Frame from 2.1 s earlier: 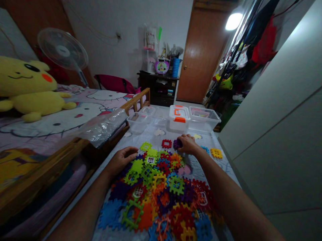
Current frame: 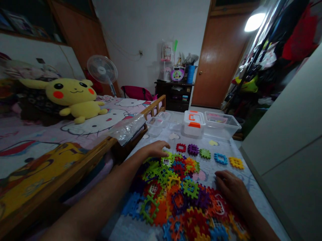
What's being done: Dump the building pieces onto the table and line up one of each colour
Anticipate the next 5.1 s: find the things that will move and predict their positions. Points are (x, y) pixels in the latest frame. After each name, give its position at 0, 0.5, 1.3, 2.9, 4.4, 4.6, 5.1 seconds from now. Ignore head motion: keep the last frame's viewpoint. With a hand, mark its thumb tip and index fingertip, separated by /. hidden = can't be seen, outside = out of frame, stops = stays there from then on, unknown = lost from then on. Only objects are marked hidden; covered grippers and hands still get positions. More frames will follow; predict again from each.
lime green building piece: (165, 150) (159, 140) (161, 148) (170, 144) stops
left hand: (165, 155)/(169, 149) (161, 146)/(161, 138) (160, 153)/(161, 146) (165, 148)/(170, 145) (182, 163)/(188, 160) (170, 155)/(176, 151) (153, 156)/(152, 152)
right hand: (218, 177)/(214, 177) (217, 177)/(214, 177) (217, 177)/(214, 177) (218, 178)/(213, 177) (217, 178)/(213, 176) (218, 178)/(213, 177) (204, 172)/(198, 162)

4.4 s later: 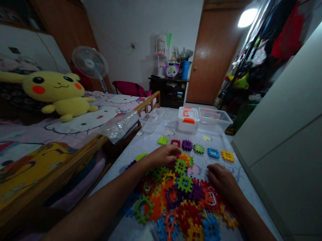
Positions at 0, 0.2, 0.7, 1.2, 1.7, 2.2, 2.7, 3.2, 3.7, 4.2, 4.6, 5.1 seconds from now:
solid green building piece: hidden hidden hidden (199, 162) (197, 165) (197, 167) (184, 166) (181, 165) (201, 147) stops
green window building piece: (181, 166) (181, 166) (181, 166) (181, 166) (181, 166) (181, 166) (181, 167) (181, 168) (199, 148) (197, 148) hidden hidden
left hand: (176, 159)/(182, 156) (164, 151)/(170, 147) (146, 153)/(146, 149) stops
right hand: (210, 171)/(206, 170) (210, 171)/(206, 170) (197, 167)/(191, 158) (205, 168)/(197, 158) (195, 167)/(195, 147) (197, 172)/(197, 160) (188, 174)/(183, 160) (181, 174)/(179, 160) (202, 152)/(203, 146) (198, 152)/(199, 144) (224, 164)/(222, 159) (218, 175)/(216, 162)

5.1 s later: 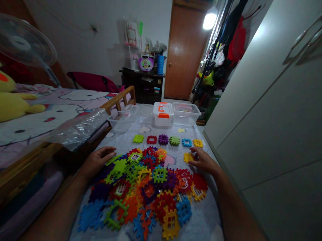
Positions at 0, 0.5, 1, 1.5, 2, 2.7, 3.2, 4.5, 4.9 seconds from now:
solid red building piece: (199, 182) (198, 181) (191, 168) (186, 168) (180, 166) (188, 164) hidden hidden hidden
red piece with white window: (183, 182) (183, 182) (183, 182) (183, 182) hidden hidden hidden (181, 168) (181, 169)
right hand: (190, 161)/(189, 150) (201, 188)/(196, 175) (188, 172)/(185, 161) (182, 176)/(179, 161) (182, 170)/(181, 167) (184, 165)/(180, 160) (179, 169)/(177, 161) (181, 173)/(181, 162) (181, 174)/(181, 163)

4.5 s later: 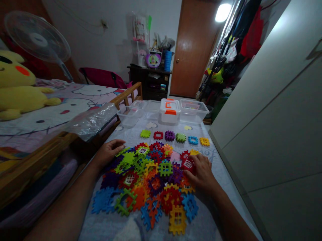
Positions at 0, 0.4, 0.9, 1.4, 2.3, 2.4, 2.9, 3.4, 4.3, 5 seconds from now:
red piece with white window: (188, 164) (188, 165) (193, 161) (193, 162) (159, 133) (158, 131) (156, 133) (155, 132) hidden (159, 134)
right hand: (187, 169)/(187, 159) (187, 170)/(187, 160) (192, 165)/(193, 156) (192, 165)/(192, 156) (159, 138)/(161, 131) (156, 137)/(159, 130) (157, 140)/(158, 132) (153, 137)/(155, 128) (145, 135)/(145, 123) (187, 161)/(186, 154)

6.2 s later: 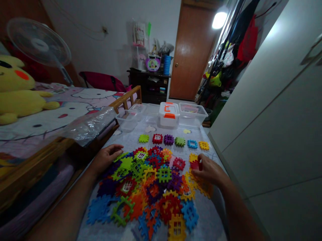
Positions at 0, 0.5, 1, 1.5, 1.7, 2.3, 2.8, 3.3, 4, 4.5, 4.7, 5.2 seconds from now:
solid red building piece: (195, 165) (192, 159) (190, 161) (179, 163) (179, 163) (179, 163) (166, 139) (156, 137) stops
red lattice building piece: (179, 164) (179, 164) (179, 164) (178, 165) (178, 165) (178, 165) (166, 141) (156, 139) hidden hidden hidden hidden
right hand: (194, 171)/(198, 165) (190, 160)/(190, 160) (188, 164)/(189, 159) (178, 166)/(181, 162) (178, 166)/(181, 160) (178, 167)/(182, 162) (165, 145)/(168, 137) (156, 142)/(158, 134) (183, 160)/(179, 156) (184, 159)/(182, 158) (183, 159)/(182, 162) (182, 157)/(188, 165)

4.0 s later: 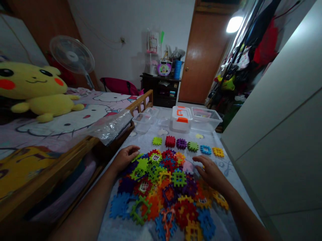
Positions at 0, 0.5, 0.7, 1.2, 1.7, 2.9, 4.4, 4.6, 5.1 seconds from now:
left hand: (141, 153)/(140, 151) (140, 151)/(138, 150) (139, 150)/(138, 149) (137, 150)/(136, 148) (138, 149)/(137, 148) (143, 169)/(146, 167) (142, 175)/(148, 159) (144, 173)/(147, 161) (143, 168)/(148, 158)
right hand: (197, 166)/(192, 161) (198, 165)/(195, 163) (197, 165)/(195, 168) (196, 162)/(202, 171) (196, 166)/(196, 160) (196, 167)/(195, 164) stops

